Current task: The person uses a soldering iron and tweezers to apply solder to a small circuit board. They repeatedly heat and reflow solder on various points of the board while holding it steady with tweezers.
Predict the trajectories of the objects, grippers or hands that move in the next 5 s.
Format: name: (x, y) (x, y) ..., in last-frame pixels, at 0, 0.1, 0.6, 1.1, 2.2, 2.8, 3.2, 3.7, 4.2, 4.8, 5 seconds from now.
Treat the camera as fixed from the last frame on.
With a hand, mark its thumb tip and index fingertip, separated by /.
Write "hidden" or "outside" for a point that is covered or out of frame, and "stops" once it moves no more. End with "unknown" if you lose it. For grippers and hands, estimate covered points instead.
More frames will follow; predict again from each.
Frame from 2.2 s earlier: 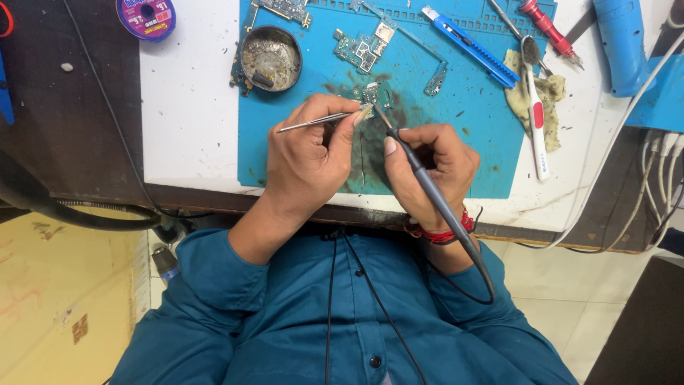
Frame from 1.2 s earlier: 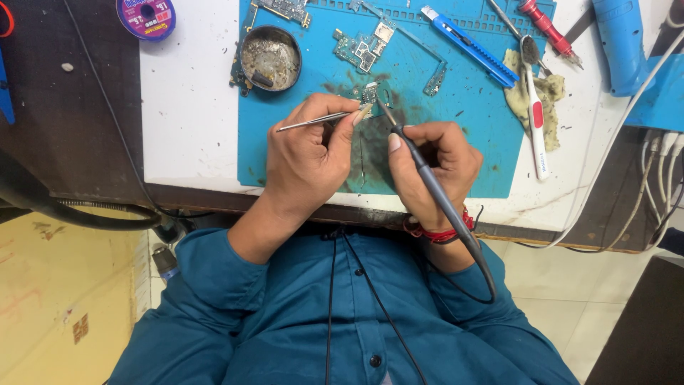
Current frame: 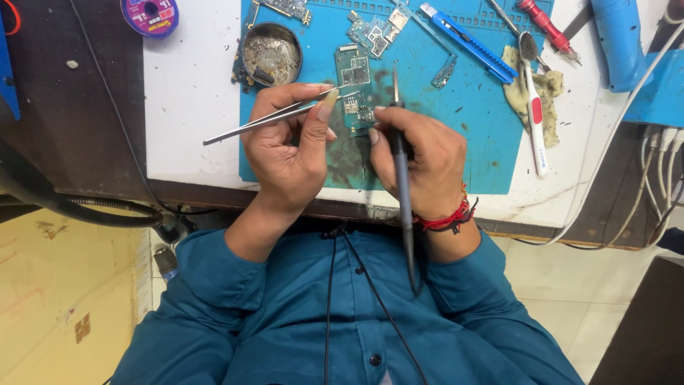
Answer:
grey soldering iron: (403, 176) (401, 182) (377, 165) (377, 168) (454, 164) (449, 172) (444, 170) (452, 170) (404, 154) (447, 168) (452, 172)
metal tweezers: (280, 115) (277, 117) (262, 116) (261, 115) (288, 112) (315, 115) (315, 116) (315, 114) (280, 112) (300, 114) (306, 115)
long green circuit board: (355, 90) (353, 90) (358, 91) (365, 96) (382, 96) (382, 96) (382, 96) (382, 96) (374, 107) (379, 107) (381, 108)
left hand: (327, 108)/(314, 92) (323, 109)/(310, 92) (309, 104)/(295, 92) (307, 102)/(293, 93) (337, 104)/(331, 97) (352, 107)/(346, 104) (353, 108)/(347, 105) (354, 106)/(348, 103) (327, 101)/(317, 89) (346, 105)/(341, 101) (350, 106)/(346, 101)
right hand: (375, 132)/(379, 112) (376, 137)/(373, 118) (360, 139)/(358, 104) (357, 143)/(359, 112) (426, 129)/(430, 97) (405, 136)/(417, 129) (399, 136)/(409, 126) (407, 129)/(414, 110) (388, 120)/(379, 85) (411, 126)/(426, 85) (419, 136)/(421, 115)

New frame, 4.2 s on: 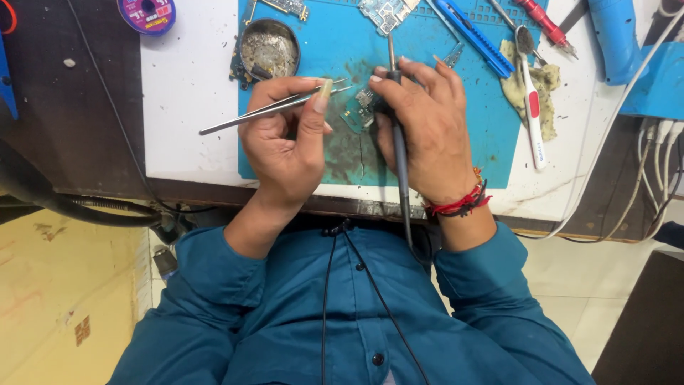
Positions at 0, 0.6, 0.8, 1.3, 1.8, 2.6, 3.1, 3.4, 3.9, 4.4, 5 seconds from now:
grey soldering iron: (401, 150) (444, 162) (449, 167) (436, 175) (431, 176) stops
metal tweezers: (274, 109) (294, 111) (301, 112) (308, 112) stops
left hand: (322, 97)/(310, 86) (340, 101)/(335, 97) (345, 101)/(340, 97) (348, 101)/(343, 97) stops
right hand: (384, 116)/(373, 80) (406, 121)/(421, 79) (415, 131)/(417, 109) (397, 136)/(410, 130) (390, 136)/(404, 131) stops

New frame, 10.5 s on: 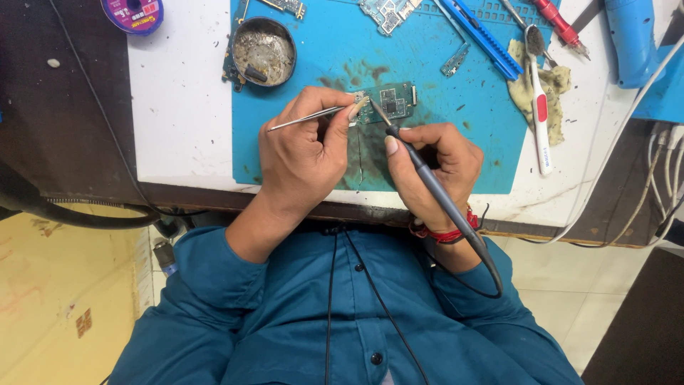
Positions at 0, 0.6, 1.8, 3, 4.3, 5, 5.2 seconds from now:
metal tweezers: (313, 117) (314, 117) (294, 126) (301, 123) (308, 124) stops
left hand: (353, 104)/(347, 101) (353, 105)/(347, 102) (342, 107)/(331, 96) (346, 110)/(339, 104) (352, 114)/(344, 110) stops
right hand: (393, 140)/(407, 135) (394, 142)/(407, 139) (406, 137)/(421, 96) (394, 146)/(407, 141) stops

